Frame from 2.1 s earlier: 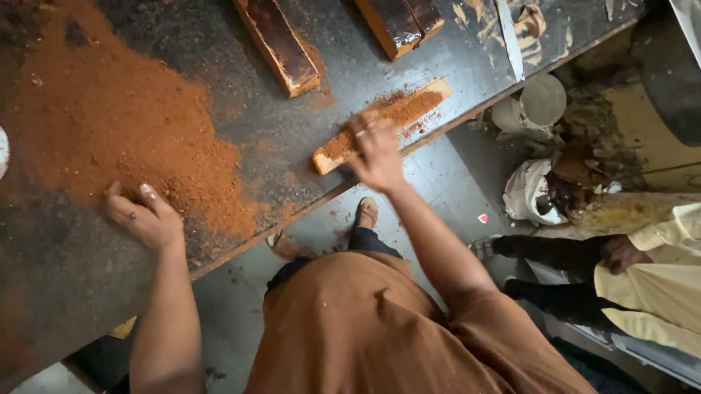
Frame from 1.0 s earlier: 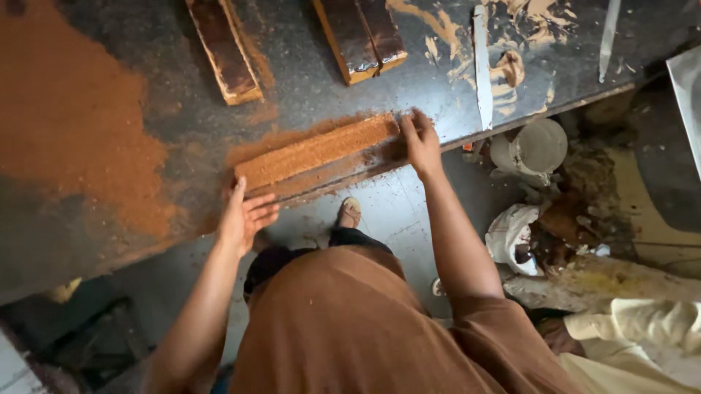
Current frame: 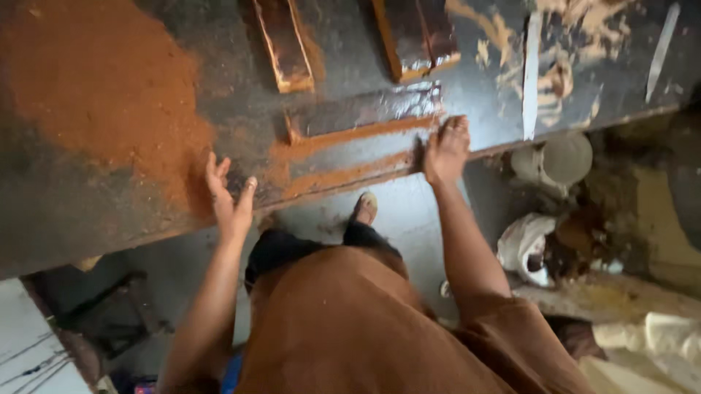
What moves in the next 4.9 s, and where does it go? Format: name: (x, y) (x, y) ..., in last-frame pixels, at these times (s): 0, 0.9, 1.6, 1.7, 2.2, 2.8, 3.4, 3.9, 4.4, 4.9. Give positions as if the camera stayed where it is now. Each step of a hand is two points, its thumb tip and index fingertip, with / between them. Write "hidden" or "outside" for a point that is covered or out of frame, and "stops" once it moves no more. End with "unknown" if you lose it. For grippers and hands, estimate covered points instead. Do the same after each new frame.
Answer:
chocolate-topped cake strip: (365, 114) (365, 114) (374, 112) (377, 118) (382, 140) (398, 128) stops
long palette knife: (531, 77) (531, 77) (531, 77) (531, 77) (531, 77) (532, 54) (602, 103) (530, 133) (526, 114) (580, 119)
left hand: (255, 190)/(215, 165) (73, 85)/(102, 78) (289, 109)/(295, 116) (302, 104)/(314, 119) (310, 172)/(301, 162) (391, 162)/(382, 129) (423, 147)/(402, 117) (409, 150)/(388, 120) (428, 156)/(412, 117) (433, 147)/(410, 115)
right hand: (433, 136)/(454, 120) (136, 127)/(123, 107) (457, 72)/(460, 76) (462, 79)/(459, 88) (454, 122)/(457, 114) (528, 94)/(536, 89) (580, 137)/(599, 117) (546, 158)/(536, 145) (538, 151)/(541, 135) (582, 155)/(582, 147)

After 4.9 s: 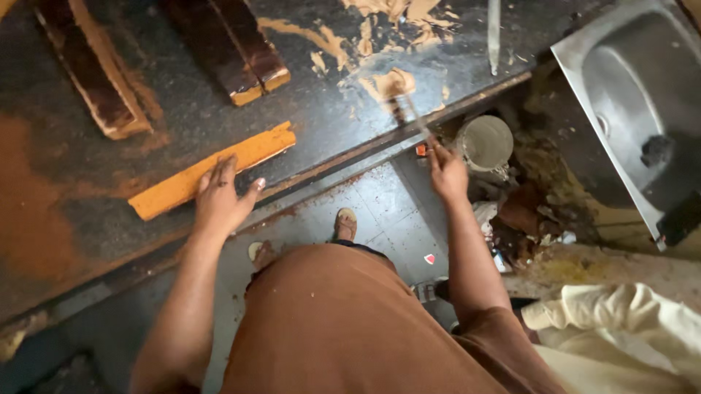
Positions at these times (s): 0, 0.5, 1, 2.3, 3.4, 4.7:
long palette knife: (418, 120) (338, 164) (288, 183) (292, 177) (221, 231) (288, 181)
left hand: (260, 182)/(230, 154) (195, 202)/(157, 178) (167, 213)/(128, 187) (147, 217)/(132, 196) (72, 215)/(99, 202) (95, 213)/(121, 201)
right hand: (430, 155)/(431, 146) (353, 204)/(351, 187) (283, 236)/(288, 228) (293, 222)/(296, 209) (231, 270)/(229, 277) (292, 229)/(294, 222)

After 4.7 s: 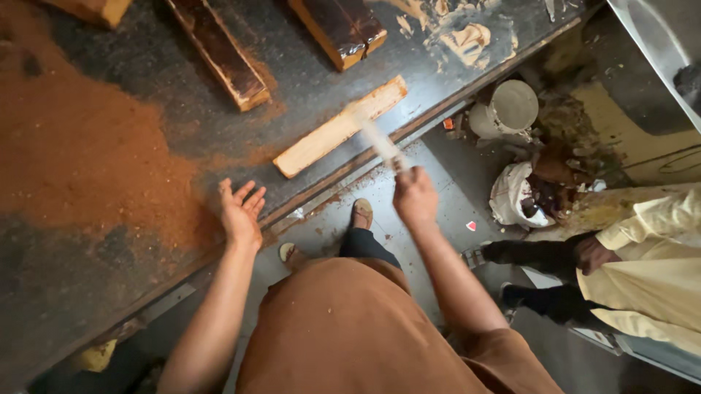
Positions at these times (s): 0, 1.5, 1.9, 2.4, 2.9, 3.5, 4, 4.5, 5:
chocolate-topped cake strip: (341, 127) (341, 127) (341, 127) (341, 127) (341, 127) (341, 127) (316, 142) (306, 148) (297, 146)
long palette knife: (379, 140) (433, 60) stops
left hand: (221, 186)/(230, 177) (105, 261)/(57, 253) (112, 243)/(62, 234) (99, 237)/(59, 230) (182, 213)/(146, 199) (188, 216)/(166, 199) (239, 193)/(235, 183) (246, 174)/(240, 184) (228, 187)/(236, 182)
right hand: (399, 180)/(400, 173) (84, 165)/(82, 171) (222, 133)/(211, 139) (318, 122)/(324, 105) (338, 142)/(346, 104) (282, 204)/(282, 161) (359, 129)/(375, 102) (357, 93)/(363, 93) (355, 94)/(344, 100)

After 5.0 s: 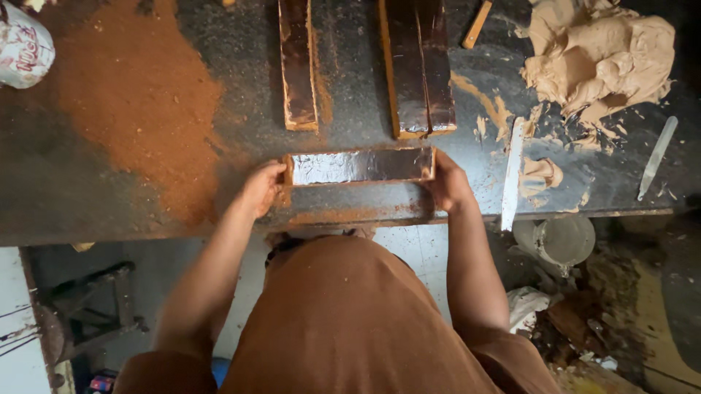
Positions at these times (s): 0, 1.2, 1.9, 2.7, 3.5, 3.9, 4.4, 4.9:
chocolate-topped cake strip: (359, 166) (345, 69) (330, 38) (331, 40) (325, 31) (344, 45) stops
left hand: (282, 166)/(290, 165) (302, 135)/(280, 102) (309, 126)/(277, 84) (285, 86)/(255, 57) (268, 51)/(260, 23) (214, 138)/(209, 111) (194, 168)/(202, 132) (223, 141)/(214, 107)
right hand: (436, 152)/(423, 151) (366, 172)/(378, 164) (363, 125)/(372, 113) (360, 100)/(377, 68) (367, 68)/(358, 58) (448, 186)/(474, 166) (302, 175)/(318, 151) (275, 161)/(249, 133)

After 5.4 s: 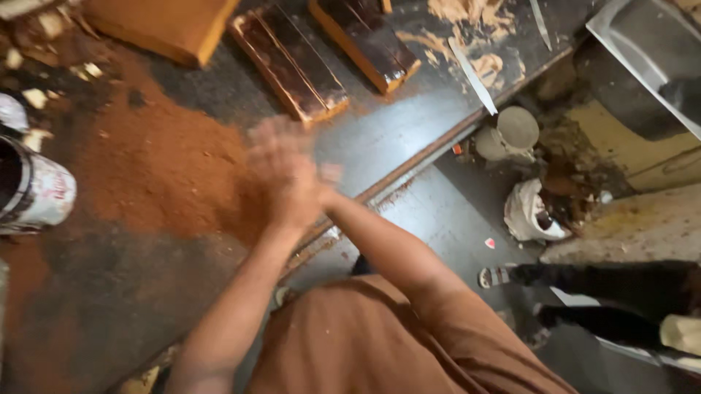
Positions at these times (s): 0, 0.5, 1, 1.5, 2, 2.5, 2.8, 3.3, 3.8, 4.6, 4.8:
chocolate-topped cake strip: (356, 44) (356, 44) (356, 44) (372, 28) (404, 112) (443, 109) (459, 113) (418, 144) (432, 130) stops
long palette knife: (473, 77) (473, 77) (473, 77) (473, 77) (473, 77) (473, 77) (473, 77) (473, 77) (501, 84) (471, 89) (531, 80)
left hand: (324, 166)/(310, 145) (448, 163)/(438, 158) (391, 159)/(370, 137) (382, 157)/(363, 133) (378, 150)/(352, 114) (392, 135)/(361, 95) (409, 150)/(385, 113) (354, 182)/(316, 180) (458, 141)/(439, 120) (457, 139)/(432, 116) (460, 137)/(434, 115)
right hand: (270, 162)/(274, 137) (363, 114)/(377, 82) (392, 99)/(435, 78) (380, 94)/(418, 68) (437, 156)/(462, 127) (484, 121)/(507, 91) (496, 113)/(507, 79) (462, 126)/(460, 100) (521, 107)/(521, 98) (501, 98)/(492, 96) (554, 114)/(547, 96)

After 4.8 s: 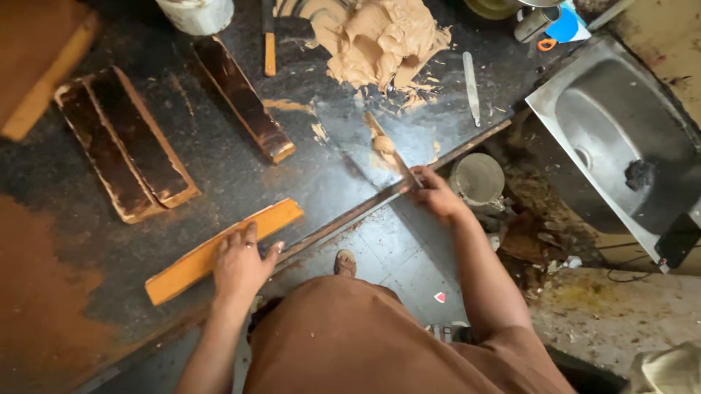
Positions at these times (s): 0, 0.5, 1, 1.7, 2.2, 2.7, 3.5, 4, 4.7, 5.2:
long palette knife: (394, 153) (411, 172) (433, 163) (318, 212) (341, 228) (344, 206) (259, 267) (284, 232) (285, 247) (245, 249)
left hand: (279, 244)/(250, 220) (266, 259)/(263, 248) (204, 279)/(175, 283) (191, 295)/(181, 282) (184, 287)/(185, 274) (193, 278)/(197, 273) (196, 280)/(201, 275) (192, 280)/(203, 278) (171, 282)/(200, 272) (157, 290)/(183, 278)
right hand: (413, 194)/(408, 172) (429, 198)/(428, 183) (455, 194)/(455, 186) (319, 260)/(325, 243) (334, 270)/(342, 259) (361, 237)/(362, 223) (282, 309)/(286, 292) (304, 270)/(307, 264) (306, 294)/(310, 298) (255, 302)/(260, 287)

